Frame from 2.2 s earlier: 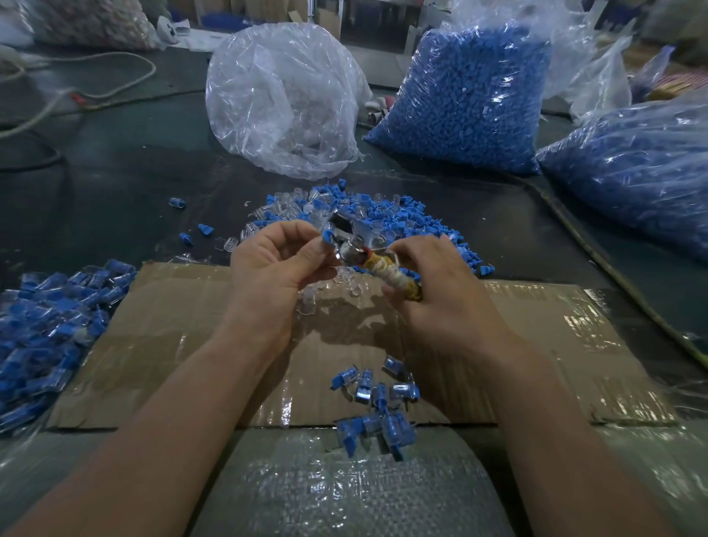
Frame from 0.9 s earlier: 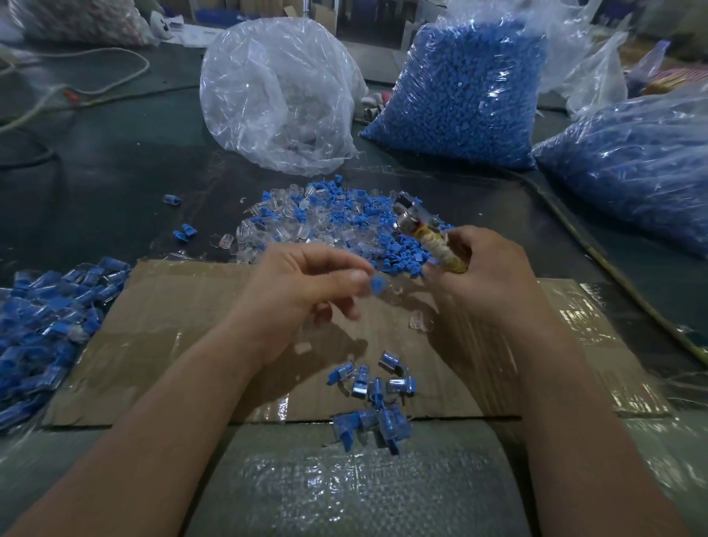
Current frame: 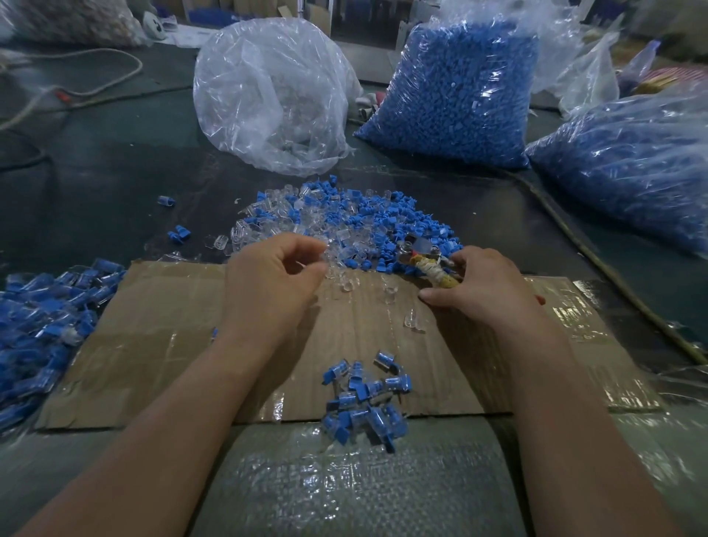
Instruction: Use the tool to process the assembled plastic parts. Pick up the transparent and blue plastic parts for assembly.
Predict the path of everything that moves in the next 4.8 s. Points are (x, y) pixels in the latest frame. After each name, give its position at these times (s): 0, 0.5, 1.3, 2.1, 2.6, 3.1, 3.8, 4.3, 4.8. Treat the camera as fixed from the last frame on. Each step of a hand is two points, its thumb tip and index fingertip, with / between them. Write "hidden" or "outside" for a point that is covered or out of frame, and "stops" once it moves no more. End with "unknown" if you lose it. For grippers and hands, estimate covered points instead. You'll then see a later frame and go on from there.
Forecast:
pliers with red and yellow handles: (431, 267) (431, 273) (475, 276) stops
clear plastic shell: hidden hidden (333, 270) (332, 265) (339, 264) (340, 267) (342, 272) (346, 272) (349, 278)
blue plastic insert: hidden hidden hidden hidden (366, 253) (356, 261) (353, 267) (355, 270) (357, 277)
left hand: (324, 263)/(334, 246) (350, 278)/(373, 248) (342, 272)/(342, 262) (336, 265)/(342, 244) (350, 272)/(351, 255) (350, 274)/(354, 254) (351, 280)/(364, 261) (356, 281)/(366, 262) (357, 285)/(369, 264)
right hand: (415, 288)/(446, 255) (409, 291)/(442, 252) (361, 265)/(355, 257) (357, 255)/(356, 259) (363, 248)/(357, 241) (351, 272)/(347, 244) (352, 270)/(352, 255) (355, 269)/(360, 262) (358, 272)/(373, 263)

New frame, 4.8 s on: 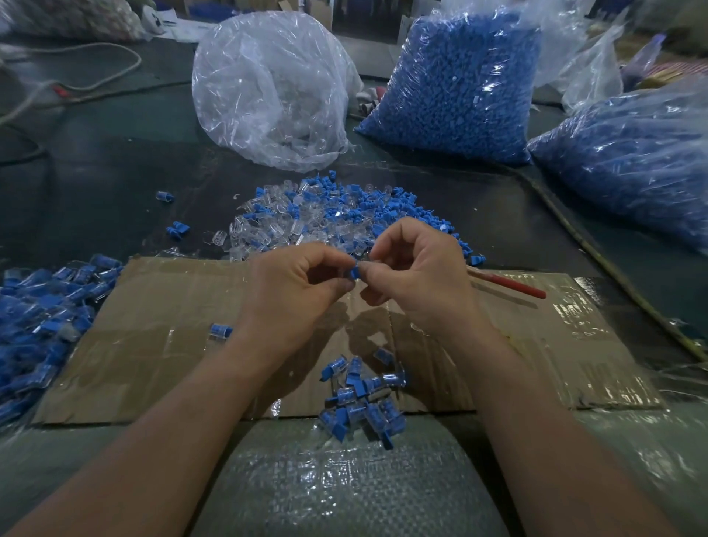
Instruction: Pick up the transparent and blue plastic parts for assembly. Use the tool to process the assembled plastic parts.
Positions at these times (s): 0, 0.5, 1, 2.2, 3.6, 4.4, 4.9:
pliers with red and yellow handles: (476, 273) (476, 273) (476, 273) (476, 273) (434, 274) (421, 221) (369, 255)
clear plastic shell: (346, 273) (351, 271) hidden (346, 268) hidden (322, 246) (319, 236)
blue plastic insert: (354, 272) (357, 271) (353, 264) (353, 267) (336, 260) (325, 240) (320, 231)
left hand: (354, 281)/(366, 260) (365, 282)/(366, 260) (356, 272)/(353, 261) (343, 280)/(351, 271) (336, 266)/(334, 259) (322, 249)/(320, 243) (323, 241)/(321, 233)
right hand: (355, 268)/(371, 259) (354, 268)/(355, 253) (352, 265)/(349, 249) (353, 273)/(345, 246) (424, 313)/(453, 260) (432, 256)/(419, 232) (383, 281)/(377, 248)

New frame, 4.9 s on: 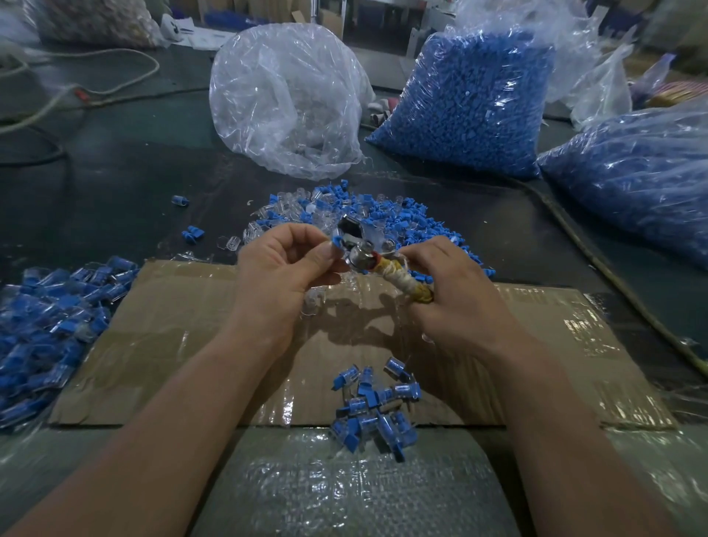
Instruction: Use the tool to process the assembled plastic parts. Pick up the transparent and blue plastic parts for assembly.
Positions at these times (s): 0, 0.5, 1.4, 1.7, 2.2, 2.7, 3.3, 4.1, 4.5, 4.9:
pliers with red and yellow handles: (385, 267) (388, 271) (440, 267) (440, 269) (442, 274) (488, 286) stops
clear plastic shell: (335, 246) (337, 247) (394, 368) (396, 377) hidden hidden hidden hidden hidden hidden
blue plastic insert: (336, 241) (336, 242) (400, 368) (396, 377) hidden hidden hidden hidden hidden hidden
clear plastic shell: hidden hidden hidden hidden hidden hidden (337, 278) (341, 261) (348, 263) (346, 275)
left hand: (340, 251)/(337, 243) (341, 253)/(337, 248) (399, 363)/(405, 351) (403, 367)/(410, 355) (352, 283)/(364, 274) (347, 278)/(354, 249) (344, 272)/(342, 268) (342, 264)/(353, 236) (354, 274)/(357, 253) (353, 280)/(355, 269)
right hand: (396, 292)/(390, 259) (401, 301)/(398, 288) (421, 287)/(452, 276) (422, 288)/(458, 270) (412, 287)/(455, 266) (371, 264)/(361, 250) (367, 278)/(370, 280) (379, 279)/(363, 259) (411, 245)/(409, 246) (381, 300)/(379, 289)

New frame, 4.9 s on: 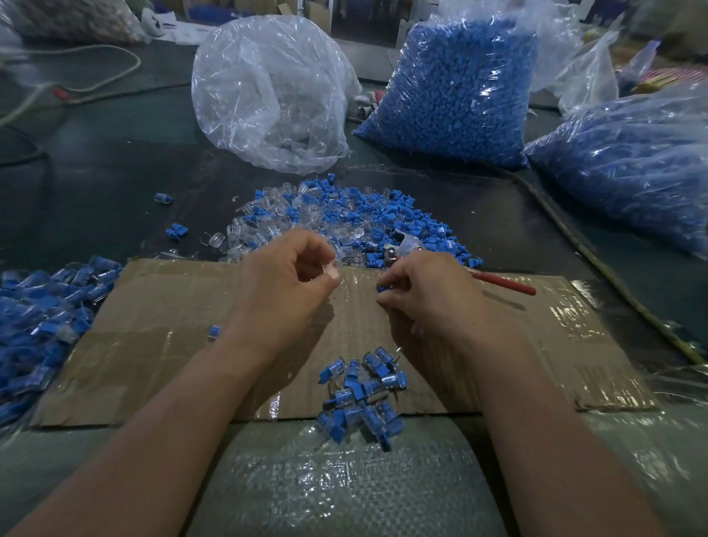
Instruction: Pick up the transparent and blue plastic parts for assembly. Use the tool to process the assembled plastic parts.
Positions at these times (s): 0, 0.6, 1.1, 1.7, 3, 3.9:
pliers with red and yellow handles: (476, 275) (476, 275) (476, 275) (476, 275) (476, 275) (430, 274)
clear plastic shell: (331, 268) (338, 272) (343, 278) hidden (341, 270) (334, 268)
blue plastic insert: (382, 289) (348, 269) (350, 275) (352, 267) (348, 269) (339, 267)
left hand: (339, 273)/(339, 262) (345, 284)/(350, 268) (350, 287)/(357, 273) (361, 276)/(357, 259) (342, 285)/(346, 273) (338, 277)/(334, 270)
right hand: (369, 292)/(367, 282) (351, 274)/(348, 257) (342, 282)/(359, 262) (354, 280)/(346, 261) (348, 275)/(342, 241) (419, 297)/(450, 254)

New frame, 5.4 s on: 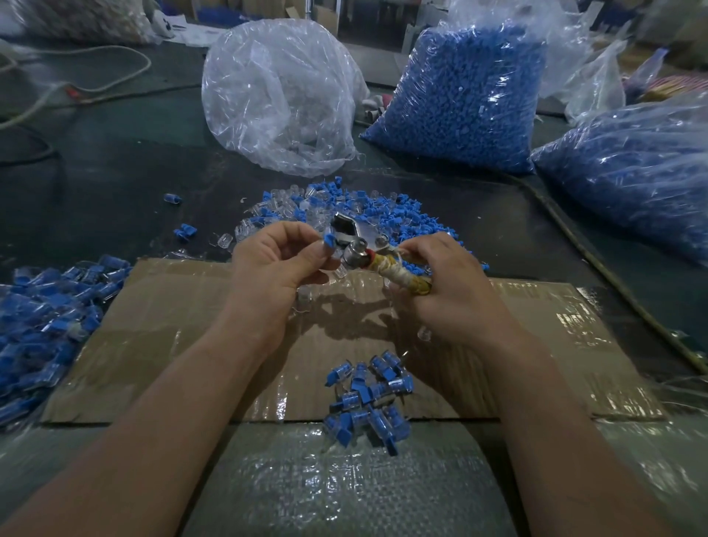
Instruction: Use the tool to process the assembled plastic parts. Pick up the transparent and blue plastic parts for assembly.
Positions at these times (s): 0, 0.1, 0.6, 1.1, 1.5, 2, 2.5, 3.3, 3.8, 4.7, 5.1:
pliers with red and yellow handles: (383, 262) (383, 263) (382, 263) (381, 264) (380, 266) (451, 252) (457, 267) (451, 259) (480, 286) stops
clear plastic shell: (331, 245) (331, 245) (332, 245) (331, 246) (330, 246) (384, 352) (391, 358) hidden hidden hidden hidden
blue plastic insert: (329, 239) (329, 240) (331, 239) (330, 241) (328, 241) (388, 352) (391, 360) stops
left hand: (328, 251)/(327, 241) (331, 251)/(327, 241) (332, 251)/(329, 244) (331, 248)/(331, 244) (328, 250)/(328, 245) (388, 348)/(388, 341) (340, 268)/(344, 264) (324, 277)/(323, 265) (321, 277)/(317, 254) (325, 261)/(333, 246) (310, 249)/(322, 215)
right hand: (387, 281)/(388, 248) (389, 283)/(389, 249) (377, 284)/(386, 256) (375, 287)/(392, 275) (370, 288)/(385, 274) (434, 274)/(468, 250) (437, 286)/(478, 265) (425, 255)/(427, 233) (402, 267)/(405, 256) (394, 269)/(398, 265) (405, 240)/(412, 236)

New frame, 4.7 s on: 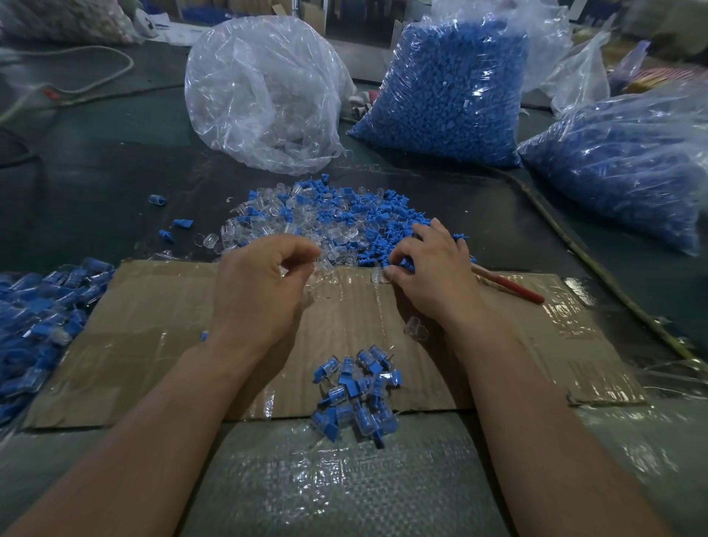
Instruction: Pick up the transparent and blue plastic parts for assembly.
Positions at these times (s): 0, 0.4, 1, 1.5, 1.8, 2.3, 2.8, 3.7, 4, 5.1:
clear plastic shell: hidden (303, 261) (331, 260) (328, 261) (330, 260) (328, 256) (329, 266) (332, 266) (333, 268) (336, 277)
blue plastic insert: hidden hidden (353, 254) (341, 255) (345, 249) (343, 249) (340, 265) (339, 262) (340, 267) (343, 276)
left hand: (311, 258)/(318, 243) (295, 246)/(306, 212) (326, 262)/(328, 251) (327, 263)/(326, 254) (327, 262)/(326, 252) (332, 269)/(327, 243) (331, 270)/(327, 262) (337, 269)/(335, 262) (337, 271)/(333, 266) (342, 284)/(337, 276)
right hand: (381, 265)/(386, 261) (391, 235)/(398, 231) (347, 257)/(351, 248) (342, 261)/(344, 254) (347, 260)/(349, 255) (344, 257)/(345, 253) (339, 272)/(350, 276) (330, 276)/(326, 254) (331, 282)/(321, 245) (340, 286)/(338, 244)

